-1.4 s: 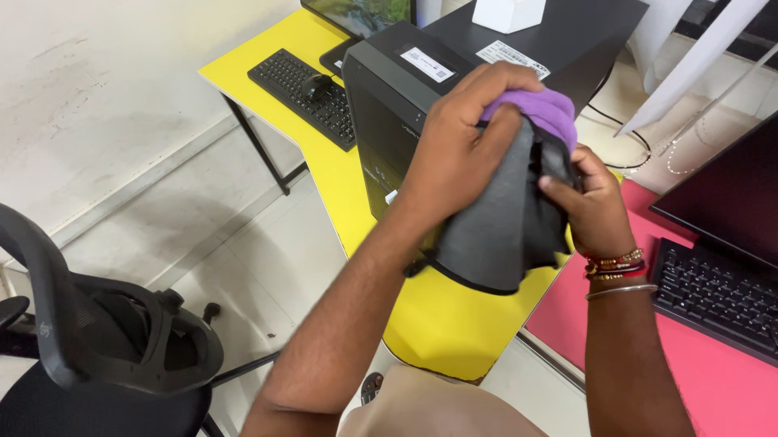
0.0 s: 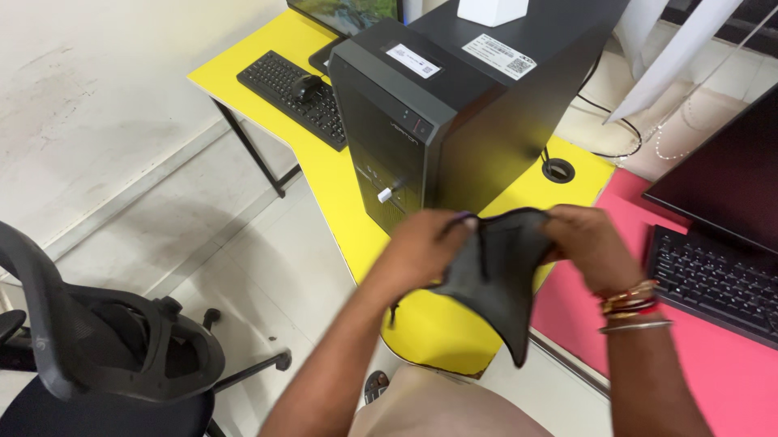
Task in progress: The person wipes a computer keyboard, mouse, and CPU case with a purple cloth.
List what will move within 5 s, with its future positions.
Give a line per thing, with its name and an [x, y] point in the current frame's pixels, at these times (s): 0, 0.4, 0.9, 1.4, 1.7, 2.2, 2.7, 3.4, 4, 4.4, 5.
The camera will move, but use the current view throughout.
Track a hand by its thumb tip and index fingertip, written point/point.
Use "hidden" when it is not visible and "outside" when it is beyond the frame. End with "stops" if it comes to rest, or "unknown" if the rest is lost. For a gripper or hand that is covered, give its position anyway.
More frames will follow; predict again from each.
purple and grey cleaning cloth: [496, 269] [480, 263] [495, 259] [492, 278] [506, 269] [500, 261] [496, 251] [493, 248] [503, 251] [565, 94] [494, 147]
left hand: [476, 224]/[467, 234] [490, 239]/[499, 225] [473, 220]/[495, 206] [450, 296]/[460, 288] [475, 268]/[476, 239] [475, 264]/[477, 250] [477, 289]/[482, 274] [484, 291]/[483, 258] [511, 229]/[519, 216] [486, 100]/[472, 68] [493, 99]/[460, 76]
right hand: [546, 225]/[539, 236] [518, 249]/[511, 206] [519, 239]/[522, 216] [517, 315]/[518, 295] [539, 252]/[556, 227] [526, 265]/[526, 252] [509, 293]/[496, 266] [511, 236]/[507, 219] [511, 234]/[520, 222] [555, 126]/[581, 99] [485, 162]/[501, 126]

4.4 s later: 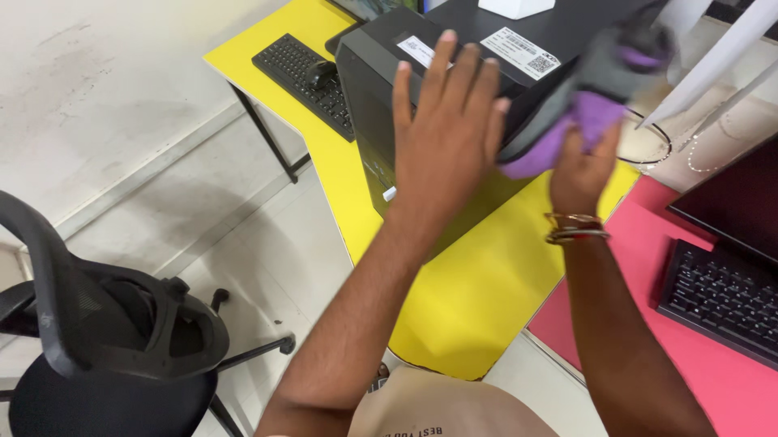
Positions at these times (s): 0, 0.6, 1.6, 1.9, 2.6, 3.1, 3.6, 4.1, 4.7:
purple and grey cleaning cloth: [590, 97] [509, 152] [612, 56] [530, 166] [523, 147] [607, 60] [558, 138] [533, 175] [468, 248]
left hand: [503, 105]/[490, 70] [510, 105]/[476, 77] [519, 109]/[474, 69] [517, 108]/[472, 69] [512, 105]/[478, 70] [510, 102]/[480, 70] [513, 104]/[482, 73] [516, 102]/[480, 71] [530, 99]/[487, 74]
right hand: [577, 132]/[607, 103] [498, 167]/[518, 130] [598, 78]/[621, 49] [527, 159]/[531, 144] [508, 152]/[532, 122] [601, 71]/[616, 45] [564, 129]/[568, 109] [539, 150]/[531, 138] [478, 236]/[475, 222]

